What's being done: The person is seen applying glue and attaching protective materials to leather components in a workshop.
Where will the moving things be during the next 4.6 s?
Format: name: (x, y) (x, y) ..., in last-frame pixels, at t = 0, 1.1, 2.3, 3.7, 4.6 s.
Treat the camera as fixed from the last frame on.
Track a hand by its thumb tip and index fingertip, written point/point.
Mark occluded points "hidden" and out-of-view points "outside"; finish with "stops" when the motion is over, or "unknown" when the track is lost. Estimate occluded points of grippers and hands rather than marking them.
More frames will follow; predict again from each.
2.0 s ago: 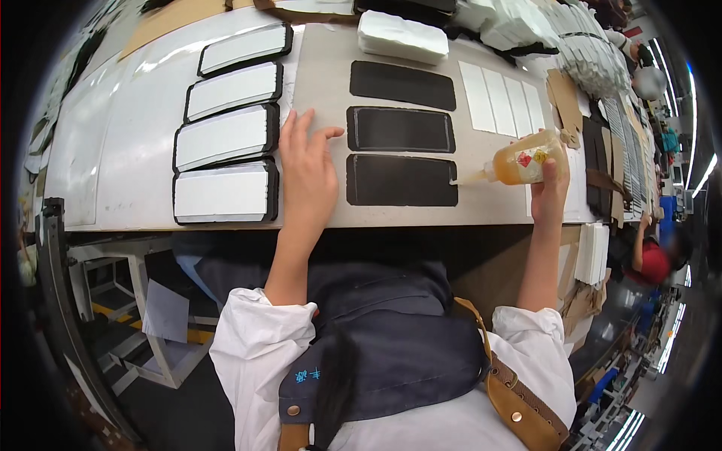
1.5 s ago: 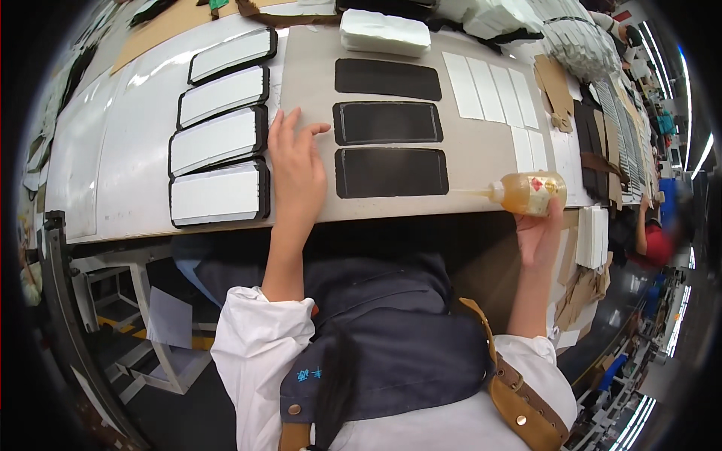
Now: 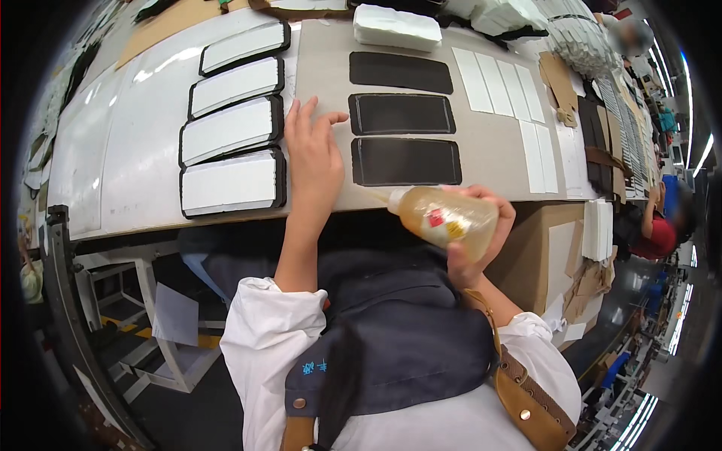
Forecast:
glue squeeze bottle: (444, 219) (580, 174) stops
thin translucent white sheet: hidden hidden (393, 20) outside (430, 41)
thin translucent white sheet: hidden hidden hidden outside (375, 25)
left hand: (325, 132)/(340, 117) (318, 134)/(333, 119) (401, 106)/(416, 80) outside/(393, 2) (441, 54)/(423, 56)
right hand: (448, 243)/(494, 194) (503, 71)/(501, 59) (401, 20)/(403, 26) outside/(454, 4) (454, 81)/(465, 37)

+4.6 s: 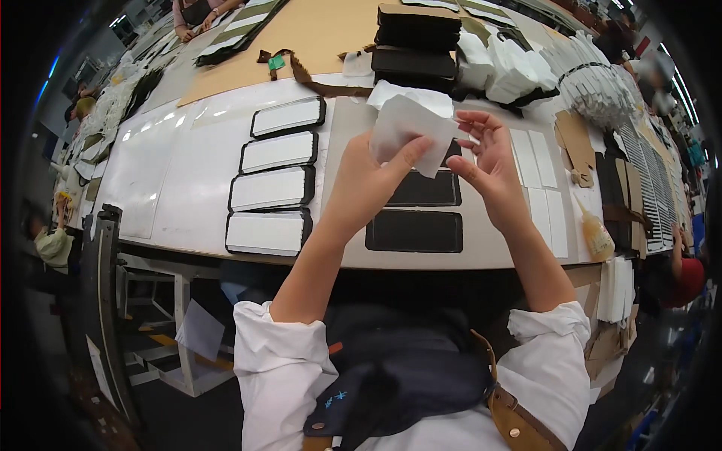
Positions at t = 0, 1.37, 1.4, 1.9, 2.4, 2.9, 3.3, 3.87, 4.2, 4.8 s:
thin translucent white sheet: (413, 133) (416, 228) stops
thin translucent white sheet: (389, 92) (389, 92) (389, 92) (389, 92) (389, 92) (389, 92) (389, 92) (389, 92) (389, 92) (397, 124)
left hand: (427, 141)/(420, 140) (388, 239)/(365, 238) (389, 239)/(365, 238) (386, 239)/(365, 238) (386, 233)/(365, 228) (376, 228)/(364, 230) (365, 221)/(359, 202) (405, 260)/(379, 207) (386, 214)/(349, 175) (397, 162)/(432, 164)
right hand: (444, 162)/(460, 117) (443, 245)/(461, 240) (444, 245)/(461, 239) (442, 244)/(459, 240) (447, 239)/(463, 235) (453, 231)/(464, 233) (462, 227)/(474, 211) (442, 261)/(466, 201) (401, 126)/(424, 91) (435, 131)/(439, 91)

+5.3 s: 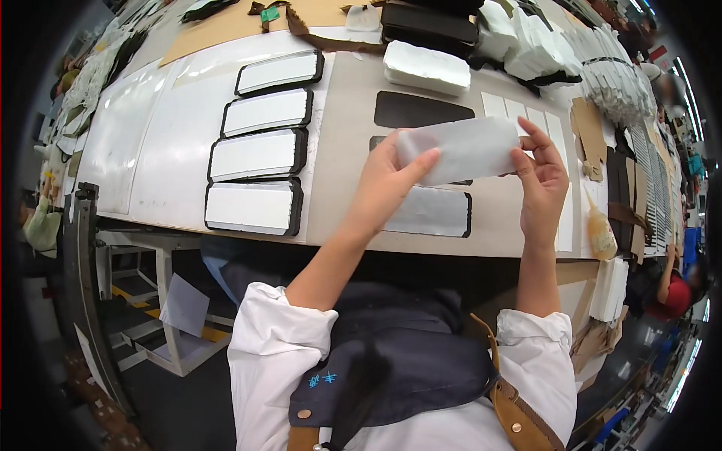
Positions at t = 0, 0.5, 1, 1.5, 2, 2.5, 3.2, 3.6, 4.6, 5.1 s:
thin translucent white sheet: (458, 150) (438, 148) (422, 156) stops
white card strip: (549, 208) (549, 208) (549, 208) (549, 208) (549, 208) (549, 208) (549, 208) (549, 208) (545, 225) (443, 210)
left hand: (432, 146)/(429, 133) (406, 151)/(399, 145) (388, 165)/(364, 168) (388, 169)/(365, 168) (388, 167)/(365, 165) (382, 157)/(364, 159) (444, 198)/(432, 143) (435, 205)/(412, 146) (435, 217)/(414, 168) (411, 196)/(405, 173)
right hand: (515, 147)/(523, 118) (478, 161)/(481, 162) (460, 168)/(473, 172) (460, 170)/(473, 173) (459, 170)/(471, 172) (464, 168)/(473, 171) (422, 203)/(426, 153) (426, 207)/(442, 150) (545, 258)/(551, 252) (505, 204)/(507, 190)

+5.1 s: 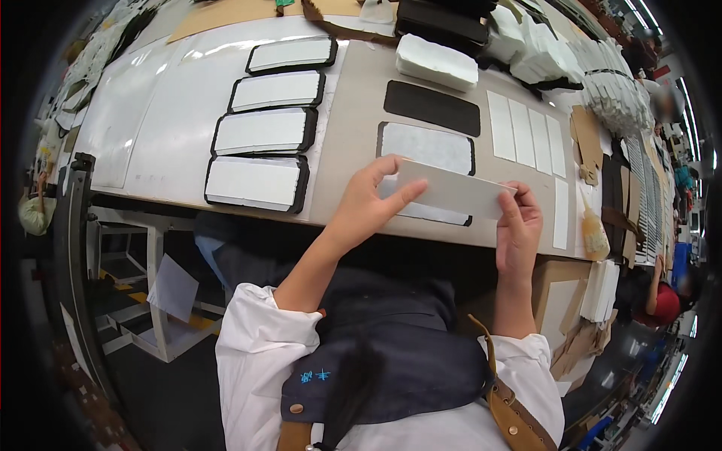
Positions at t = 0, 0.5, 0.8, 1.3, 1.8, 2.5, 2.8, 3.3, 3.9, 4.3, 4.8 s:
white card strip: (451, 191) (426, 178) (435, 171) (419, 192) stops
left hand: (416, 181)/(409, 159) (406, 170)/(402, 162) (385, 167)/(376, 151) (366, 190)/(365, 180) (362, 187)/(364, 179) (373, 195)/(372, 179) (372, 195)/(373, 178) (371, 194)/(372, 178) (421, 249)/(411, 184) (418, 242)/(401, 181) (430, 251)/(436, 196)
right hand: (505, 195)/(507, 182) (441, 201)/(461, 155) (451, 199)/(467, 158) (435, 216)/(443, 179) unknown

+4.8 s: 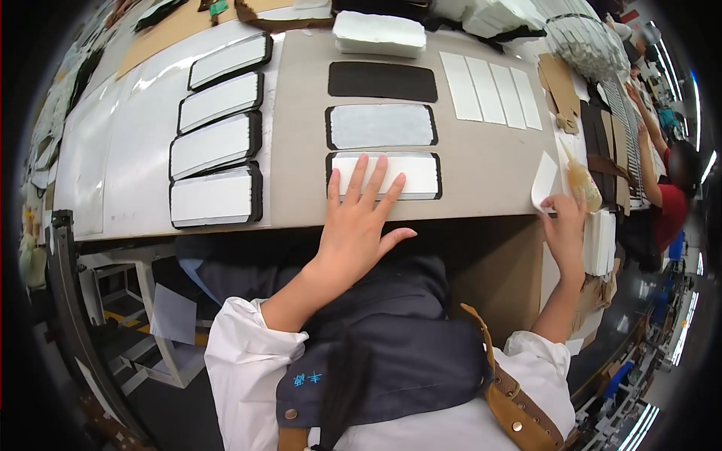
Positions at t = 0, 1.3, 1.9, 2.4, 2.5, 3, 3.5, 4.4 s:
white card strip: (544, 183) (388, 117) (382, 123) stops
left hand: (407, 230)/(402, 172) (314, 127)/(321, 112) (318, 139)/(326, 126) (330, 140)/(330, 119) (330, 140)/(331, 120) (329, 141)/(328, 118) (335, 143)/(334, 121) (333, 144)/(333, 123)
right hand: (542, 215)/(549, 205) (418, 138)/(418, 98) (410, 148)/(410, 108) (412, 148)/(410, 107) (412, 147)/(411, 107) (411, 148)/(411, 108) (412, 145)/(411, 106) (420, 127)/(411, 110)

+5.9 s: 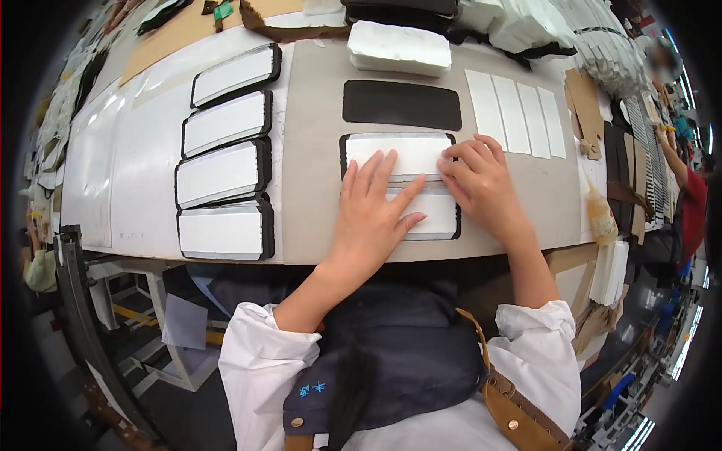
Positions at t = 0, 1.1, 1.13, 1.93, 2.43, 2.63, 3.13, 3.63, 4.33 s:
black leather panel: (415, 214) (404, 211) (404, 210) (230, 116) (224, 126) stops
black leather panel: (398, 157) (400, 155) (400, 152) (427, 115) (257, 61) (230, 73) (229, 79) stops
thin translucent white sheet: (417, 237) (404, 235) (404, 232) (231, 131) (226, 140) stops
thin translucent white sheet: (402, 177) (402, 172) (403, 170) (418, 129) (264, 73) (239, 84) (228, 91) stops
white card strip: (420, 211) (402, 212) (402, 212) (228, 116) (224, 124) stops
white card strip: (400, 156) (401, 152) (401, 149) (429, 112) (258, 59) (230, 71) (228, 78) stops
left hand: (414, 211)/(420, 175) (347, 189)/(337, 180) (348, 188)/(339, 179) (196, 109)/(180, 97) (169, 150)/(155, 138) (168, 202)/(155, 190) (153, 237)/(139, 226) (342, 179)/(348, 161) (343, 184)/(352, 167)
right hand: (446, 177)/(446, 169) (447, 135)/(447, 127) (446, 133)/(447, 126) (475, 114)/(476, 109) (305, 35)/(311, 29) (265, 46)/(270, 39) (402, 114)/(402, 100) (415, 118)/(419, 116) (417, 113)/(419, 112)

